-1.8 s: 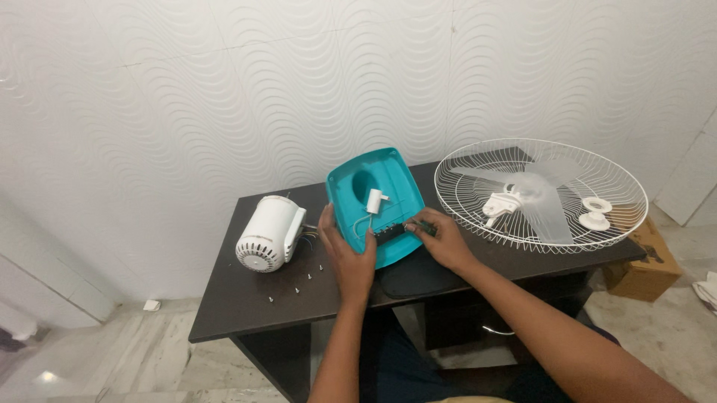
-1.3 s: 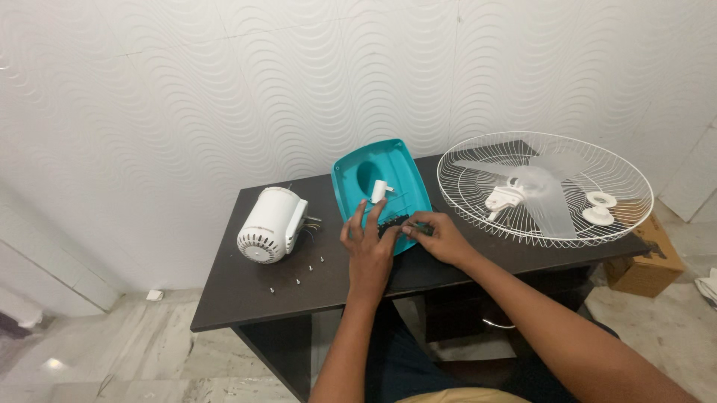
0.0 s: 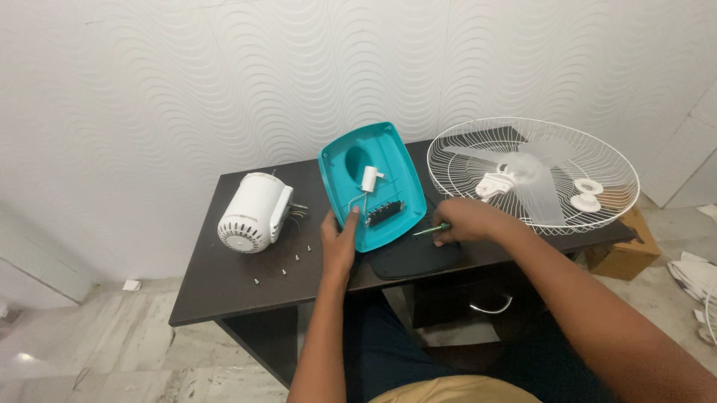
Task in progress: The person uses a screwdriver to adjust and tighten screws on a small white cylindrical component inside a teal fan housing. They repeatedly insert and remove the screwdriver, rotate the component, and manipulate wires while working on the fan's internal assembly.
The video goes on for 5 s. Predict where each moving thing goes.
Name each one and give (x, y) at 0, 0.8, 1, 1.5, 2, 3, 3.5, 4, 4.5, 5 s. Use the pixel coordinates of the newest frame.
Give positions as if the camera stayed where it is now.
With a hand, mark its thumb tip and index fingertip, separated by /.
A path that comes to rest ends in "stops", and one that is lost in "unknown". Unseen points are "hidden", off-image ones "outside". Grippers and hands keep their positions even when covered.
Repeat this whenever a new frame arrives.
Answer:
green-handled screwdriver: (434, 228) (408, 223) (407, 224) (398, 223) (387, 225) stops
left hand: (356, 208)/(354, 204) (377, 221)/(367, 202) stops
right hand: (440, 247)/(440, 238) (400, 228)/(395, 218) (399, 229)/(395, 221) (396, 226)/(396, 223) (391, 239)/(403, 234) (393, 234)/(407, 229) (394, 231)/(410, 229) (393, 226)/(406, 229) stops

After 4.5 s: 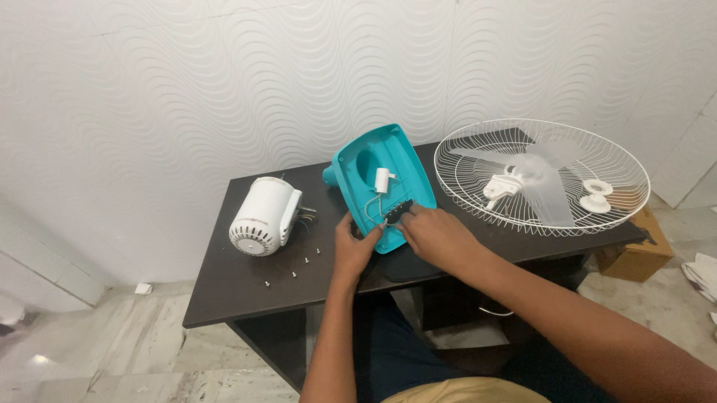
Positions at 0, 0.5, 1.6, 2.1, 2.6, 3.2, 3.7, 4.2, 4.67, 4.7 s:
green-handled screwdriver: (394, 225) (395, 225) (392, 233) (394, 240) (398, 252) (399, 256) (431, 212) (450, 236) (444, 231) (439, 227)
small silver screw: hidden hidden hidden hidden hidden hidden (418, 218) (431, 245) (436, 256) (436, 256)
left hand: (383, 225)/(376, 211) (383, 225)/(373, 209) (375, 222)/(371, 208) (378, 223)/(376, 214) (379, 226)/(375, 214) (380, 230)/(377, 218) (380, 228)/(374, 214) (373, 224)/(362, 207) (372, 224)/(324, 195) (371, 224)/(318, 194)
right hand: (400, 230)/(411, 229) (401, 229)/(416, 231) (392, 234)/(389, 220) (389, 236)/(389, 225) (393, 236)/(389, 225) (398, 243)/(391, 228) (418, 219)/(423, 214) (438, 248)/(432, 241) (434, 245)/(426, 229) (434, 242)/(426, 225)

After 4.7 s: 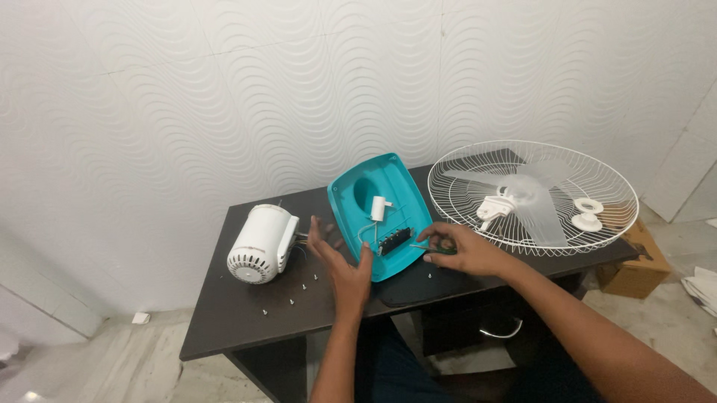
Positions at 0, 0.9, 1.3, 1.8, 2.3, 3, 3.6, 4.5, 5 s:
green-handled screwdriver: (432, 247) (420, 206) (417, 206) (399, 205) (393, 203) (393, 205) stops
white cylindrical capacitor with wires: (378, 208) (382, 203) (383, 204) hidden hidden hidden (384, 218) stops
left hand: (365, 246)/(313, 219) (384, 228)/(381, 209) (385, 228)/(383, 209) (383, 226)/(382, 209) (384, 227)/(383, 211) stops
right hand: (428, 262)/(420, 245) (415, 209)/(414, 203) (412, 208)/(411, 204) (401, 209)/(406, 210) (414, 213)/(406, 208) (404, 211)/(408, 206) (414, 217)/(410, 210) (413, 211)/(407, 208) (411, 216)/(412, 214)

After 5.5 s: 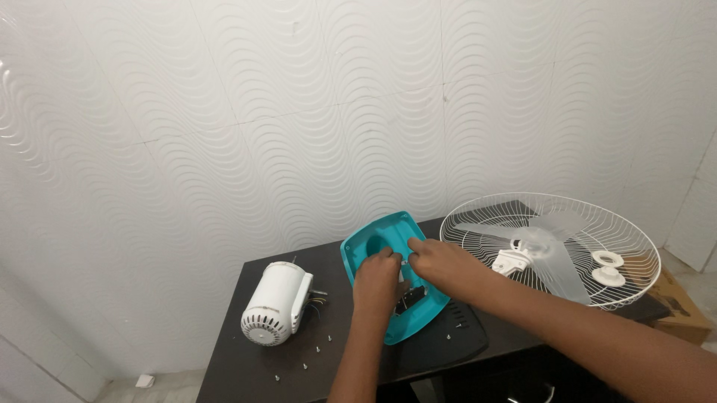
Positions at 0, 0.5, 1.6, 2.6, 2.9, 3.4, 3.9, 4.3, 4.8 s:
green-handled screwdriver: (406, 263) (419, 259) (441, 275) (459, 288) (452, 278) hidden hidden hidden hidden
white cylindrical capacitor with wires: (400, 273) (399, 274) hidden (395, 318) (386, 315) (398, 320) (439, 317) stops
small silver screw: hidden hidden (435, 284) (458, 318) stops
left hand: (402, 283)/(398, 267) (403, 284)/(397, 265) (442, 306)/(430, 283) (421, 320)/(390, 300) (419, 297)/(397, 299) (411, 299)/(404, 296) (432, 290)/(431, 283) (429, 285)/(432, 282) (438, 284)/(435, 282)
right hand: (426, 267)/(425, 263) (431, 264)/(430, 258) (438, 286)/(430, 279) (465, 303)/(466, 302) (461, 287)/(443, 258) (431, 307)/(423, 298) (440, 281)/(442, 273) (442, 283)/(438, 275) (438, 286)/(443, 278)

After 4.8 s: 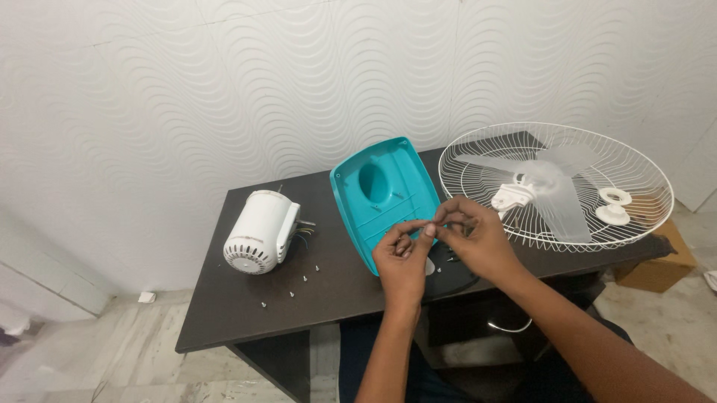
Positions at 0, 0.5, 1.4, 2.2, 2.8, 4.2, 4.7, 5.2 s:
white cylindrical capacitor with wires: (429, 265) (440, 268) (427, 259) (439, 255) (422, 261) (416, 260) (418, 266) (419, 266)
left hand: (432, 227)/(429, 225) (411, 221)/(416, 232) (412, 219)/(415, 223) (411, 239)/(397, 201) (417, 229)/(422, 227) (415, 233)/(414, 227) stops
right hand: (432, 229)/(437, 221) (425, 235)/(433, 230) (437, 227)/(450, 226) (443, 218)/(442, 216) (440, 220)/(436, 214) (431, 231)/(427, 226) stops

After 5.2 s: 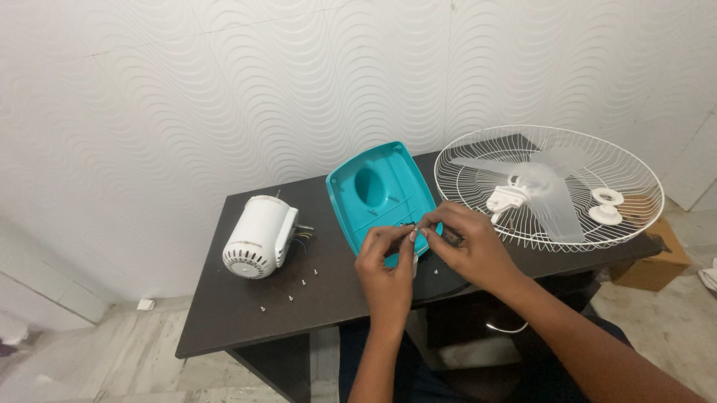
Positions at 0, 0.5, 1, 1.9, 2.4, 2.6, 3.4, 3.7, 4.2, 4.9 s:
left hand: (414, 235)/(411, 225) (414, 234)/(412, 225) (412, 233)/(411, 227) (424, 241)/(423, 238) stops
right hand: (424, 235)/(423, 227) (425, 234)/(423, 227) (427, 232)/(425, 227) (453, 242)/(443, 233) (450, 245)/(441, 237) (451, 245)/(441, 238) (450, 245)/(438, 236) (446, 246)/(436, 238) stops

